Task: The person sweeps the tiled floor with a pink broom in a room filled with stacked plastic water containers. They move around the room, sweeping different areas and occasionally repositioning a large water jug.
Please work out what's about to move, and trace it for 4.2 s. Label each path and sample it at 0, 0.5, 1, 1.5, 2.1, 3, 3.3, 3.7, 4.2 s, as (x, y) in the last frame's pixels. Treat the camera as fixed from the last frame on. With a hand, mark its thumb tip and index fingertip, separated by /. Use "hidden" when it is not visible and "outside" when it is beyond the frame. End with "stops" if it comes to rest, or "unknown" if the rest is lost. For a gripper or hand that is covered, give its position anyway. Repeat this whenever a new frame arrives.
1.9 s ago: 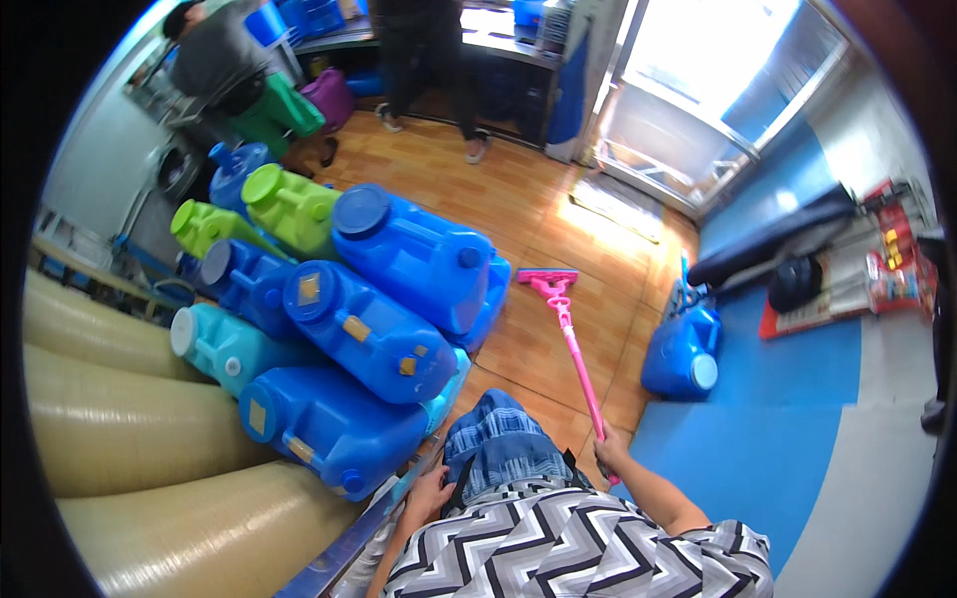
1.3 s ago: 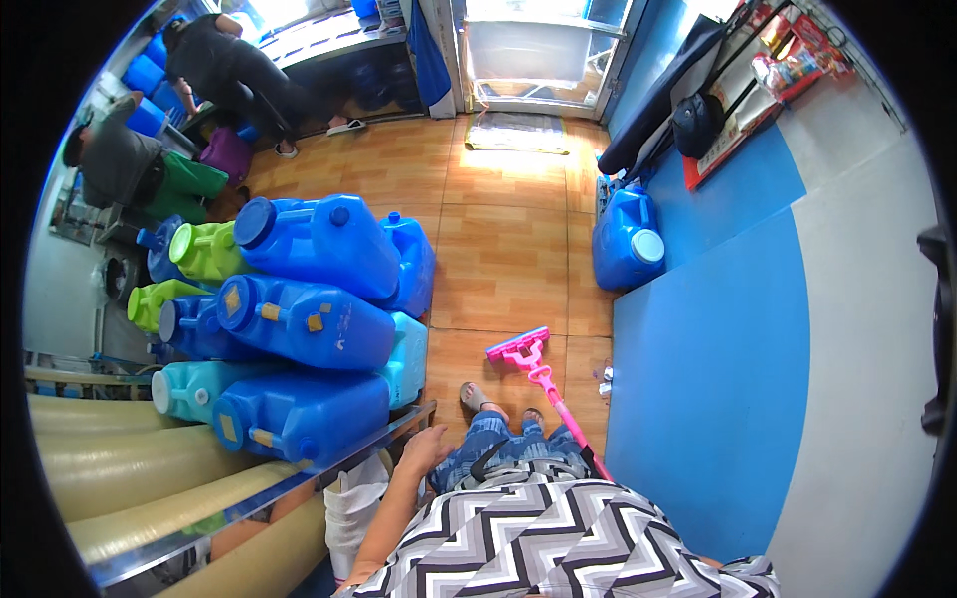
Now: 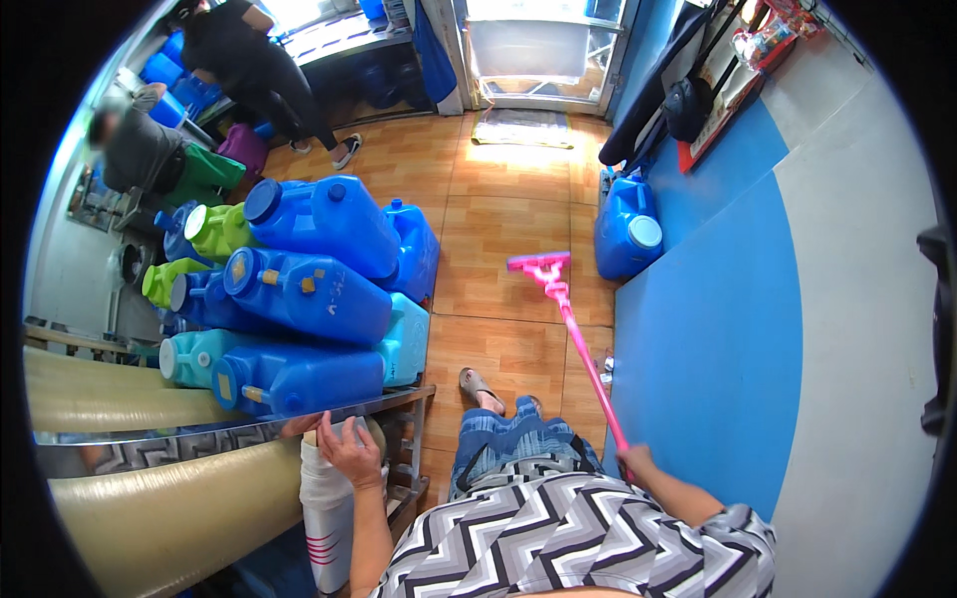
pink sponge mop: (574, 329) (572, 250) (585, 433) (506, 381) (582, 469) (563, 426) (652, 393) (650, 389) (623, 371)
left hand: (358, 427)/(352, 419) (347, 456)/(331, 446) (370, 453)/(354, 441) (405, 487)/(403, 479) (407, 494)/(404, 485) (449, 515)/(443, 502) (464, 508)/(459, 495) (458, 482)/(454, 468) (438, 391)/(440, 377)
right hand: (615, 453)/(619, 461) (581, 318)/(582, 323) (613, 565)/(618, 565) (564, 469)/(573, 479) (656, 547)/(666, 549) (637, 413)/(642, 402) (720, 380)/(721, 363) (709, 367)/(705, 360) (634, 356)/(637, 364)

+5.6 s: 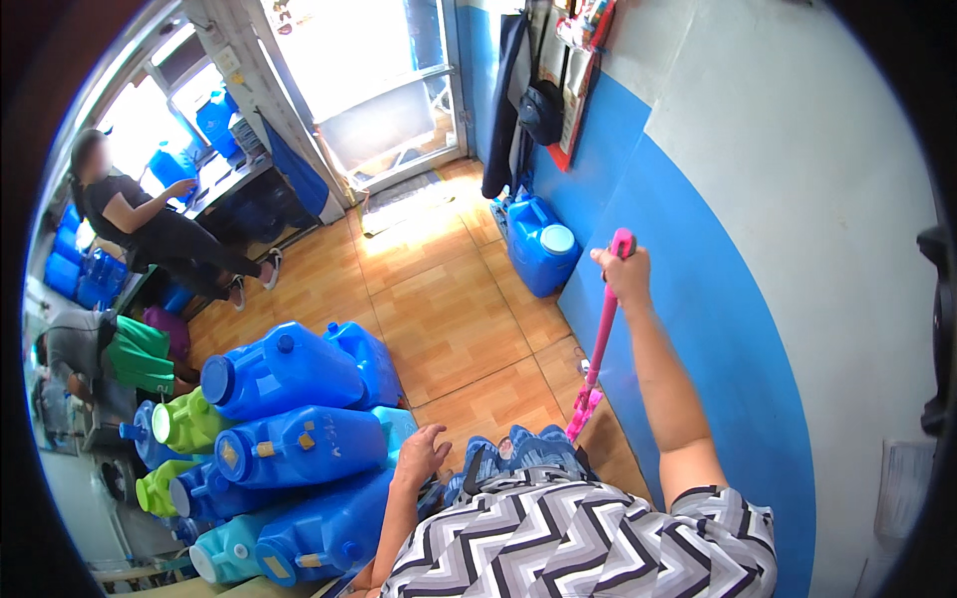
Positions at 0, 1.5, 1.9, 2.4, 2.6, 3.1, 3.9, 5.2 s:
pink sponge mop: (600, 350) (629, 326) (557, 257) (561, 226) (572, 241) (635, 335) (567, 356) (569, 327)
blue water jug with white cap: (541, 245) (541, 245) (541, 245) (541, 245) (541, 245) (541, 245) (541, 245) (508, 261)
left hand: (448, 446)/(441, 430) (462, 399)/(457, 383) (415, 366)/(410, 352) (402, 331)/(401, 318) (412, 324)/(412, 310) (476, 355)/(476, 342) (535, 233)/(530, 237) (489, 256)/(490, 263)
right hand: (598, 252)/(606, 266) (674, 305)/(684, 314) (593, 230)/(603, 235) (621, 195)/(625, 202) (638, 224)/(641, 232) (701, 344)/(702, 356) (575, 420)/(586, 423) (585, 368)/(594, 379)

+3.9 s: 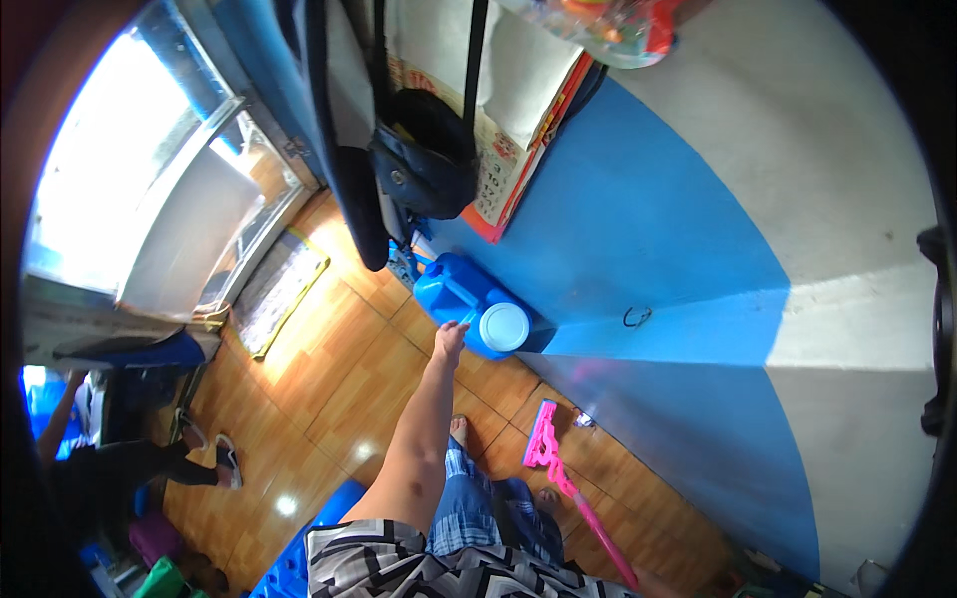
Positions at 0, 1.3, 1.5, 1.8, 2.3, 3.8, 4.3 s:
pink sponge mop: (576, 496) (575, 487) (572, 486) (546, 463) (489, 373) (517, 425) (507, 433)
blue water jug with white cap: (471, 305) (440, 349) (423, 369) (397, 394) stops
left hand: (468, 325)/(460, 323) (415, 358)/(420, 367) (401, 369)/(405, 378) (383, 389)/(383, 396) (378, 407)/(370, 406) (364, 450)/(359, 445) (352, 468)/(350, 467)
right hand: (616, 589)/(621, 570) (621, 576)/(630, 571) (627, 574)/(632, 570) (624, 564)/(627, 552) (570, 459)/(571, 443) (553, 500)/(548, 492) (565, 518)/(562, 510)

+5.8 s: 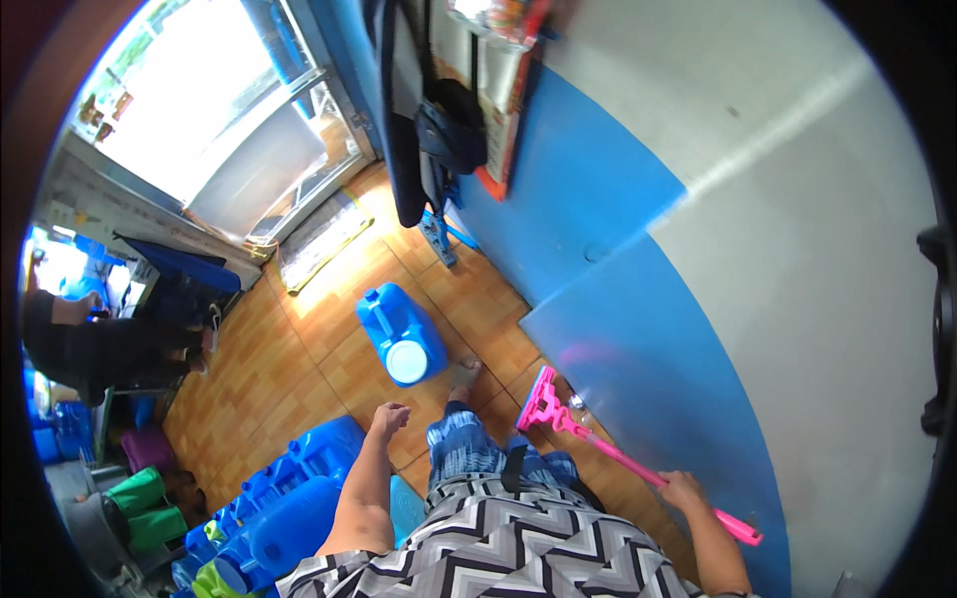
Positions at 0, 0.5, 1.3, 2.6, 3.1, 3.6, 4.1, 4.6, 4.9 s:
pink sponge mop: (606, 447) (569, 394) (540, 356) (553, 368) (483, 387) (275, 382) (228, 344) (244, 287) (253, 290)
blue water jug with white cap: (401, 333) (399, 335) (424, 325) (459, 289) (457, 296) (457, 296) (457, 296) (464, 296) (465, 295)
dark-framed eyeglasses: hidden hidden hidden hidden (532, 349) (240, 337) (193, 344) (167, 335) (167, 332)
left hand: (409, 408)/(407, 409) (402, 338)/(388, 343) (435, 311)/(428, 324) (464, 305)/(456, 303) (493, 419)/(485, 356) (248, 356)/(253, 366) (198, 350)/(205, 363) (173, 333)/(192, 347) (164, 332)/(184, 344)
right hand: (659, 487)/(658, 473) (655, 430)/(645, 419) (625, 375)/(624, 382) (638, 395)/(626, 386) (475, 408)/(476, 399) (465, 380)/(444, 377) (512, 322)/(511, 315) (469, 303)/(477, 294) (465, 300)/(473, 297)

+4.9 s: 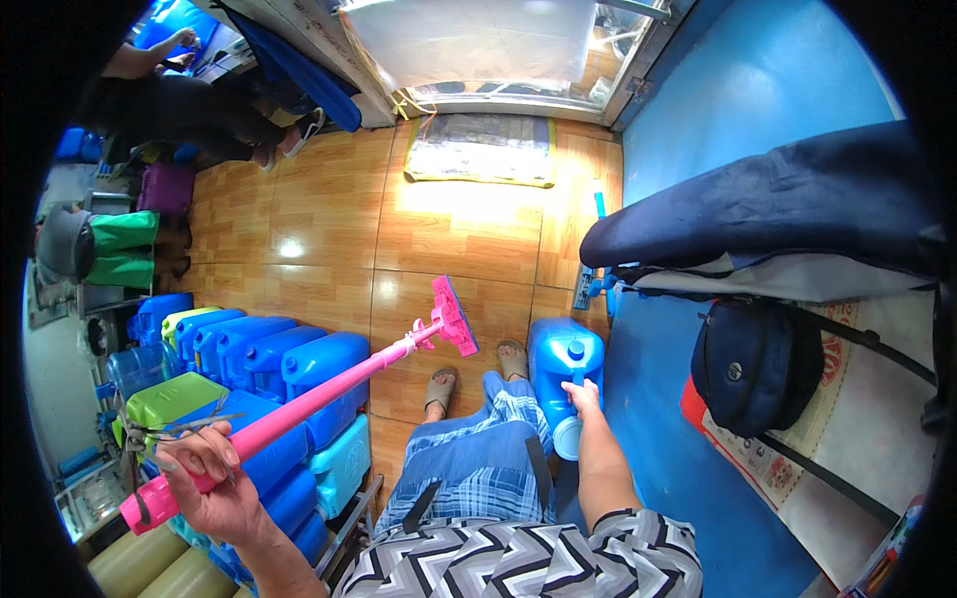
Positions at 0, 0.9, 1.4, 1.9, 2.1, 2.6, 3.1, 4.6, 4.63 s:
pink sponge mop: (338, 384) (312, 423) (389, 504) (441, 482) (473, 478) (518, 586) outside outside outside
blue water jug with white cap: (565, 378) (586, 384) stops
dark-framed eyeglasses: (162, 437) (167, 441) (504, 584) outside outside outside outside outside outside
left hand: (158, 461)/(195, 471) (191, 462)/(215, 471) (431, 597)/outside (356, 449)/(354, 432) (323, 410)/(319, 399) (364, 484)/(359, 474) (360, 507)/(354, 499) (354, 489)/(348, 482) (352, 488)/(346, 481)
right hand: (562, 387)/(570, 388) (589, 392)/(595, 394) (445, 533)/(437, 508) (455, 562)/(454, 545) (497, 562)/(507, 552) outside outside outside outside

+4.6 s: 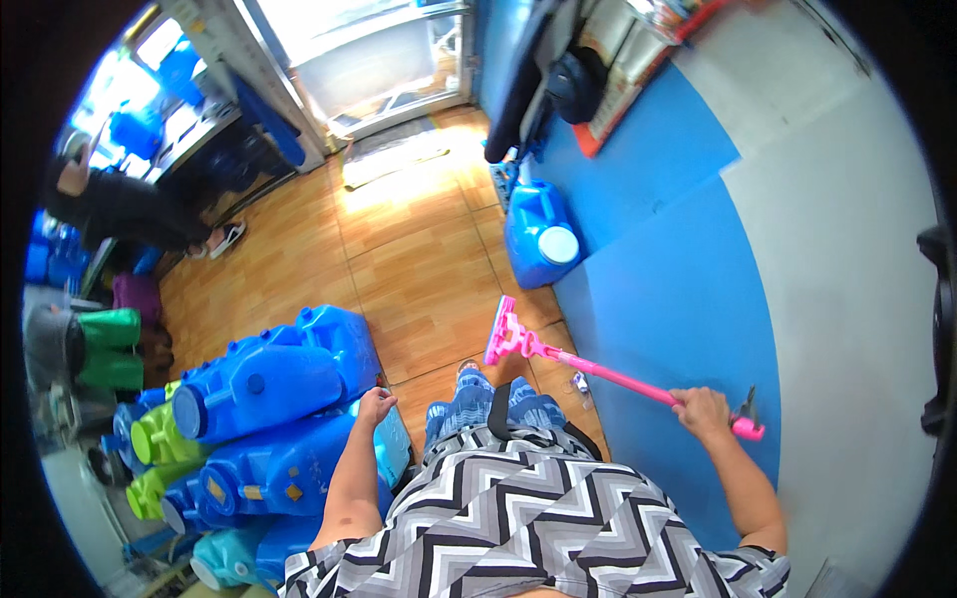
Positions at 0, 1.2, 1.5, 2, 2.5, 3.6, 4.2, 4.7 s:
pink sponge mop: (592, 369) (548, 434) (514, 414) (469, 412) (513, 484) (547, 471) (562, 488) (594, 535)
left hand: (395, 400)/(387, 401) (465, 509)/(460, 510) (465, 520)/(458, 519) (447, 529)/(440, 527) (462, 528)/(454, 524) (507, 554)/(499, 549) (509, 565)/(499, 562) (520, 568)/(511, 563)
right hand: (676, 408)/(675, 399) (664, 496)/(667, 491) (618, 485)/(626, 483) (541, 466)/(539, 462) (601, 534)/(599, 527) (591, 521)/(595, 521) (616, 553)/(619, 545) outside

